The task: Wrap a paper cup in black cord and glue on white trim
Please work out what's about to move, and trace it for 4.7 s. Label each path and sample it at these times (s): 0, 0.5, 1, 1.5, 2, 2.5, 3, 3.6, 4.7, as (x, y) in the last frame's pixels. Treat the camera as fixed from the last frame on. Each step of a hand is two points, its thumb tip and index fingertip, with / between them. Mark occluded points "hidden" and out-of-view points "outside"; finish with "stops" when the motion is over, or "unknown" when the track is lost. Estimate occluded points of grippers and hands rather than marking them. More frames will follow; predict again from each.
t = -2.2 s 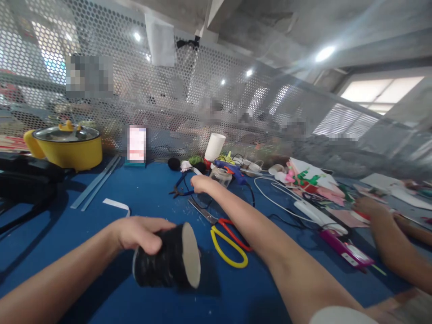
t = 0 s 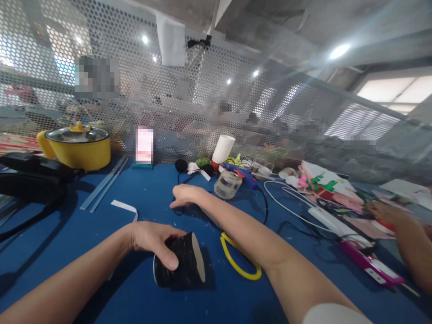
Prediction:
paper cup wrapped in black cord: (180, 261) (181, 258) (185, 254) (187, 245) (190, 214) (187, 205) (176, 192) (172, 191) (172, 191)
scissors with red and yellow handles: (230, 245) (230, 245) (230, 245) (230, 245) (230, 245) (230, 245) (236, 233) (241, 230) (255, 223)
loose piece of black cord: (178, 209) (162, 178) (180, 180) (186, 180) stops
left hand: (173, 272)/(201, 259) (173, 268)/(200, 256) (179, 258)/(203, 247) (186, 248)/(204, 236) (189, 206)/(196, 208) (188, 197)/(193, 198) (186, 198)/(173, 184) outside/(232, 258) outside/(285, 259)
right hand: (172, 203)/(173, 200) (152, 171)/(154, 168) (186, 179)/(187, 175) (182, 167)/(183, 163) (210, 204)/(205, 203) (204, 211)/(205, 202) (242, 242)/(233, 229) (246, 236)/(239, 226) (248, 223)/(239, 211)

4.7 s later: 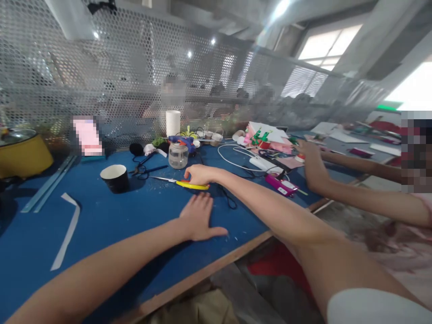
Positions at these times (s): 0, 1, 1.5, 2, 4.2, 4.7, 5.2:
paper cup wrapped in black cord: (115, 178) (115, 178) (115, 178) (115, 178) (125, 181) (128, 178) (131, 186)
white trim strip: (72, 224) (72, 224) (72, 224) (72, 224) (130, 153) (129, 212) (129, 212)
scissors with red and yellow handles: (184, 184) (186, 185) (187, 186) (183, 192) (175, 196) stops
left hand: (229, 241)/(216, 204) (306, 315)/(298, 262) (267, 292)/(262, 245) unknown
right hand: (189, 187)/(185, 180) (192, 189)/(187, 183) (192, 189)/(188, 183) (194, 198)/(188, 191) (141, 147)/(143, 149) (135, 172)/(139, 168) (174, 136)/(181, 141)

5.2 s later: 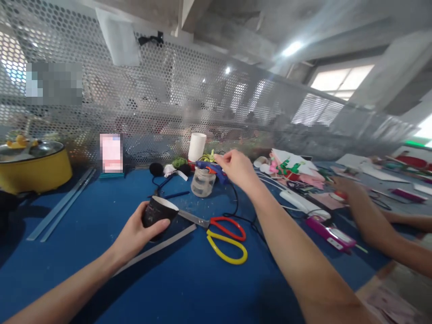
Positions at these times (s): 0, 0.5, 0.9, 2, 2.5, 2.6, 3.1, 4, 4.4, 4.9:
paper cup wrapped in black cord: (159, 217) (162, 217) (153, 224) stops
blue hot glue gun: (212, 169) (215, 165) (204, 189) (198, 210) (199, 208) (200, 208) (199, 207) stops
left hand: (168, 217)/(160, 207) (170, 226)/(159, 206) (160, 229)/(159, 218) (157, 220)/(155, 217) (157, 222)/(157, 215) (157, 221)/(157, 215) (157, 226)/(158, 216) (157, 229)/(159, 215) (157, 231)/(159, 213) (158, 233)/(159, 213)
right hand: (209, 161)/(217, 166) (211, 164)/(215, 173) (196, 203)/(194, 202) (191, 223)/(206, 237) (192, 221)/(203, 233) (192, 221)/(202, 232) (193, 217)/(200, 231) stops

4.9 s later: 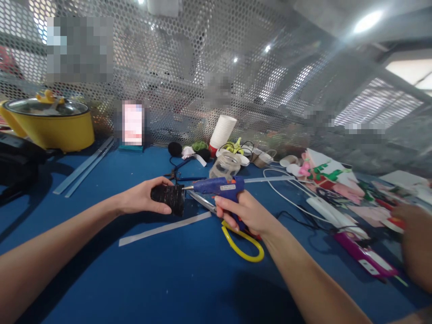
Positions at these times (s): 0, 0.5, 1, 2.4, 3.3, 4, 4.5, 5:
paper cup wrapped in black cord: (168, 199) (167, 197) (169, 198) (168, 193) (167, 189) (172, 190) (172, 194) (169, 199)
blue hot glue gun: (221, 189) (219, 190) (221, 187) (219, 189) (224, 187) (241, 147) (236, 154) (239, 156)
left hand: (173, 210)/(175, 190) (173, 208)/(174, 188) (174, 211)/(174, 186) (174, 204)/(172, 184) (172, 188)/(170, 185) (178, 204)/(174, 182) (181, 209)/(171, 186) (170, 210)/(166, 169)
right hand: (214, 198)/(219, 216) (213, 201)/(219, 218) (214, 195)/(219, 213) (213, 199)/(218, 216) (217, 198)/(216, 213) (232, 143)/(236, 156) (239, 153)/(240, 161) (210, 211)/(206, 214)

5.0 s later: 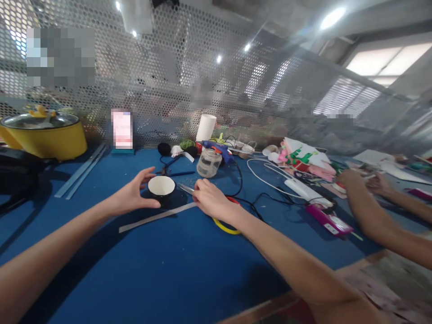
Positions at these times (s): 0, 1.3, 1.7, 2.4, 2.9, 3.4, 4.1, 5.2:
paper cup wrapped in black cord: (161, 191) (161, 191) (161, 191) (160, 192) (160, 194) (159, 193) (163, 210) (169, 213)
white trim strip: (158, 217) (149, 201) (149, 195) (149, 196) (150, 196) (149, 194) (156, 199) (162, 196)
left hand: (161, 199)/(156, 167) (149, 201)/(138, 205) (148, 196)/(137, 199) (148, 195)/(141, 198) (150, 194)/(143, 198) (150, 193)/(142, 197) (152, 199)/(141, 202) (157, 197)/(143, 202)
right hand: (198, 200)/(195, 203) (167, 203)/(168, 208) (167, 199)/(168, 203) (167, 199)/(168, 203) (167, 198)/(168, 201) (166, 198)/(164, 196) (172, 200)/(170, 195) (184, 196)/(178, 188)

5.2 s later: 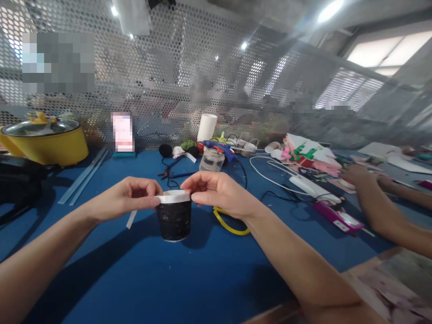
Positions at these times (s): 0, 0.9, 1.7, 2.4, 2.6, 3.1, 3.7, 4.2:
paper cup wrapped in black cord: (174, 216) (174, 219) (176, 220) (175, 226) (176, 223) (169, 205) (172, 207) (171, 211)
white trim strip: (166, 199) (170, 207) (171, 206) (172, 209) (169, 204) (179, 232) (185, 234) (182, 246)
left hand: (161, 200)/(147, 207) (167, 208)/(154, 214) (167, 207)/(154, 214) (168, 210)/(155, 216) (169, 204)/(155, 210) (172, 192)/(163, 188) (187, 211)/(179, 198) (182, 221)/(174, 204)
right hand: (189, 198)/(183, 190) (174, 208)/(179, 210) (186, 185)/(181, 204) (180, 202)/(181, 211) (178, 201)/(179, 208) (186, 192)/(185, 199) (195, 193)/(188, 199) (219, 147)/(226, 152)

